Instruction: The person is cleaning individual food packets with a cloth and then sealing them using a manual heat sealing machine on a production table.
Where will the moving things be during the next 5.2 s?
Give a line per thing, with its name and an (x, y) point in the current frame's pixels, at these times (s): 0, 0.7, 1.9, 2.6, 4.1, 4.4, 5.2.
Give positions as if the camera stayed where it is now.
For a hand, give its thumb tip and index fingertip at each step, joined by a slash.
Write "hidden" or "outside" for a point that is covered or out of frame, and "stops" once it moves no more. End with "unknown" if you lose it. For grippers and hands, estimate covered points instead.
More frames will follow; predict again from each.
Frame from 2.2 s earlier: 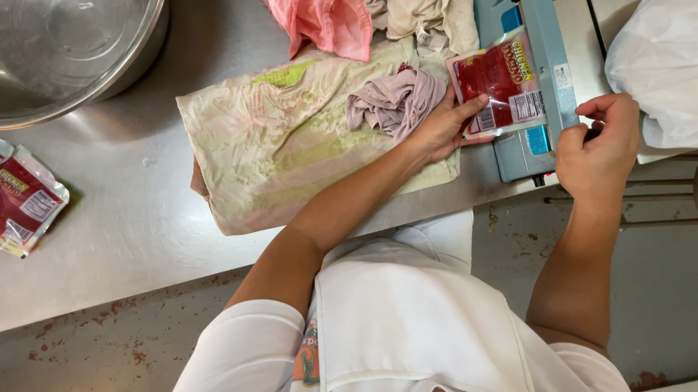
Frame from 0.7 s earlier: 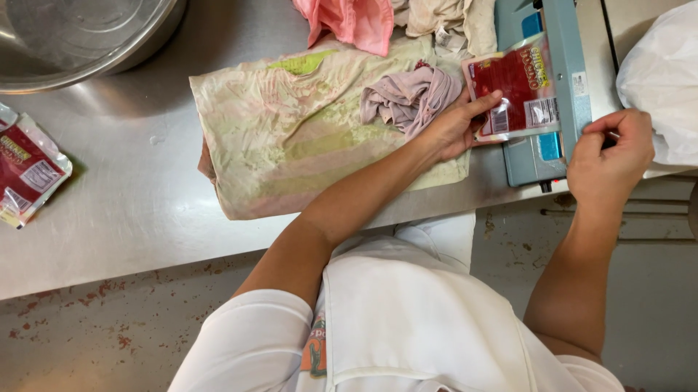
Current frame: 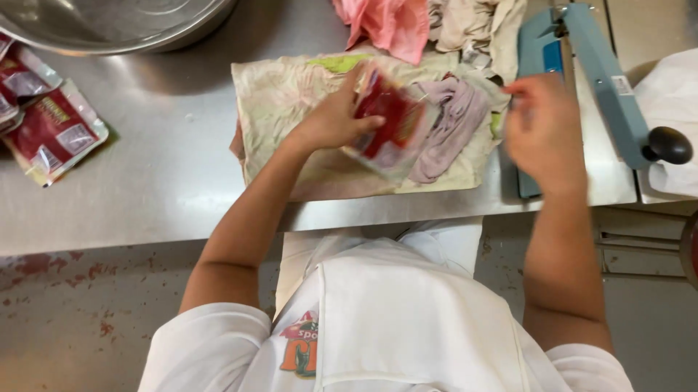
red chicken food packet: (389, 122) (358, 102) (349, 102) (363, 131) (364, 132) (362, 126) hidden
lilac wiping cloth: (452, 122) (353, 125) (353, 127) (436, 134) (437, 159) (447, 149) (439, 160)
left hand: (385, 118)/(375, 77) (318, 149)/(311, 152) (314, 149)/(310, 153) (320, 144)/(315, 144) (375, 183)/(376, 181) (378, 179)/(376, 177) unknown
right hand: (523, 103)/(514, 87) (334, 150)/(333, 139) (328, 151)/(321, 126) (415, 158)/(405, 131) (404, 180)/(384, 168) (408, 154)/(398, 130) (425, 154)/(423, 139)

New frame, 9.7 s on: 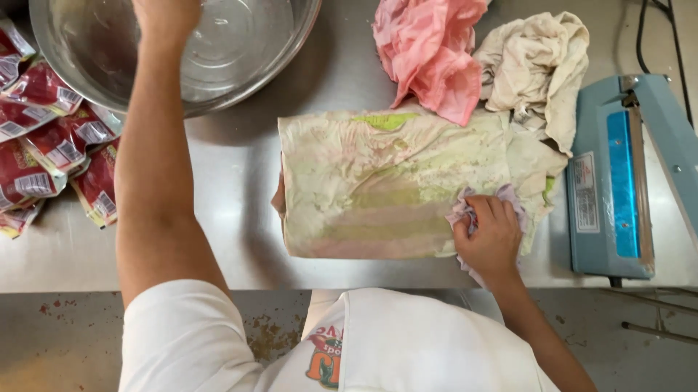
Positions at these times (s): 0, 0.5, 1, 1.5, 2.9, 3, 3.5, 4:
red chicken food packet: hidden hidden outside (426, 189) (428, 214) (425, 214) (367, 214) hidden
lilac wiping cloth: (486, 222) (488, 219) (486, 210) (510, 205) (490, 218) (489, 218) (395, 217) (398, 228)
right hand: (467, 218)/(465, 205) (465, 216)/(462, 203) (473, 176)/(475, 162) (444, 179)/(445, 179) (477, 229)/(491, 194) (490, 230)/(499, 203) (396, 256)/(388, 183) (398, 228)/(407, 210)

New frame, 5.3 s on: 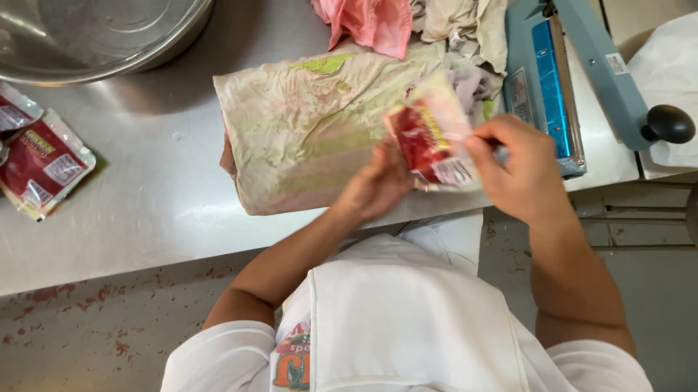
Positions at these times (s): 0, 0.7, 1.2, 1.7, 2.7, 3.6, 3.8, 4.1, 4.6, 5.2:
red chicken food packet: (432, 135) (531, 85) (521, 86) (520, 88) (520, 86) (523, 88) (523, 86) (516, 97) (324, 137) (317, 142)
lilac wiping cloth: (471, 83) (471, 83) (471, 83) (471, 83) (471, 83) (471, 83) (471, 83) (471, 83) (434, 123) (315, 90)
blue lever heat sealer: (561, 78) (561, 78) (560, 84) (561, 87) (560, 85) (562, 89) (565, 86) (567, 83) (540, 89) (540, 89)
left hand: (381, 149)/(407, 139) (509, 109)/(494, 89) (506, 105)/(496, 83) (510, 89)/(496, 84) (516, 92)/(503, 85) (517, 89)/(504, 85) (521, 89)/(503, 80) (505, 105)/(493, 85) (278, 127)/(257, 104) (270, 147)/(273, 153)
right hand: (468, 139)/(474, 148) (617, 67)/(606, 73) (620, 125)/(623, 102) (614, 137)/(614, 116) (620, 138)/(618, 116) (616, 140)/(612, 122) (620, 138)/(615, 119) (670, 98)/(670, 79) (430, 96)/(425, 67) (306, 111)/(300, 99)

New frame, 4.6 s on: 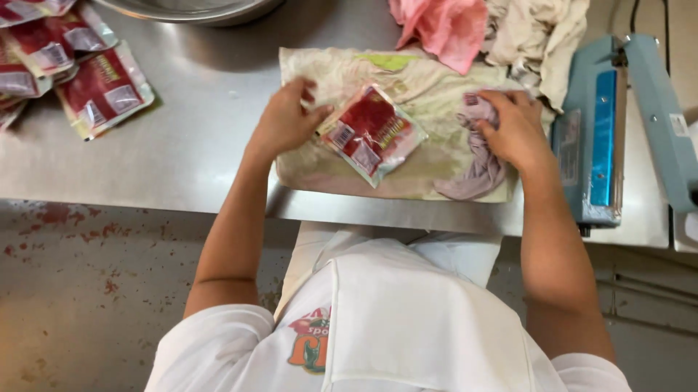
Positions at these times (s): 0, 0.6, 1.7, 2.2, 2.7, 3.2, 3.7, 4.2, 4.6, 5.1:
red chicken food packet: (372, 134) (361, 138) (372, 106) (385, 118) (373, 124) (376, 125) (380, 130) (373, 129) stops
lilac wiping cloth: (480, 147) (374, 88) (388, 159) (369, 138) (379, 173) (434, 158) (469, 153) (464, 153) (439, 168) (431, 177)
left hand: (332, 113)/(317, 87) (315, 131)/(316, 138) (349, 39)/(343, 39) (315, 137)/(311, 134) (320, 136)/(315, 137) (386, 166)/(380, 152) (368, 174)/(373, 171) (394, 170)/(402, 156) (378, 173)/(378, 171) (378, 165)/(371, 169)
right hand: (483, 120)/(485, 92) (360, 105)/(356, 92) (408, 66)/(396, 52) (344, 149)/(338, 123) (379, 188)/(363, 176) (436, 177)/(431, 161) (444, 166)/(439, 141) (442, 169)/(442, 145) (413, 188)/(410, 164) (394, 199)/(392, 174)

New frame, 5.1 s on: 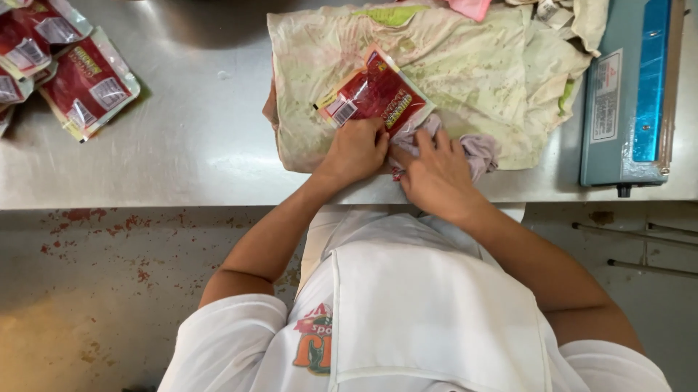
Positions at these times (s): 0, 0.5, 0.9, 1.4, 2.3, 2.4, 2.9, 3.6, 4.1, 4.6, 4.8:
red chicken food packet: (374, 100) (372, 105) (375, 106) (375, 108) (370, 96) (370, 94) (373, 97) (380, 103) (29, 82) outside outside
lilac wiping cloth: (447, 147) (446, 143) (440, 150) (448, 138) (447, 136) (444, 138) (444, 138) (449, 163) (480, 157) (482, 157) (488, 158)
left hand: (388, 139)/(381, 144) (387, 166)/(376, 153) (375, 167)/(371, 171) (383, 173)/(379, 159) (407, 117)/(404, 120) (406, 116)/(403, 119) (399, 150)/(394, 136) (377, 147)/(370, 151) outside outside outside
right hand: (408, 176)/(403, 148) (422, 141)/(419, 125) (404, 161)/(398, 149) (439, 144)/(438, 122) (427, 161)/(423, 127) (424, 161)/(427, 118) (424, 165)/(426, 120) (435, 149)/(450, 126) (495, 138)/(503, 133) (502, 139)/(504, 127) (508, 142)/(513, 124)

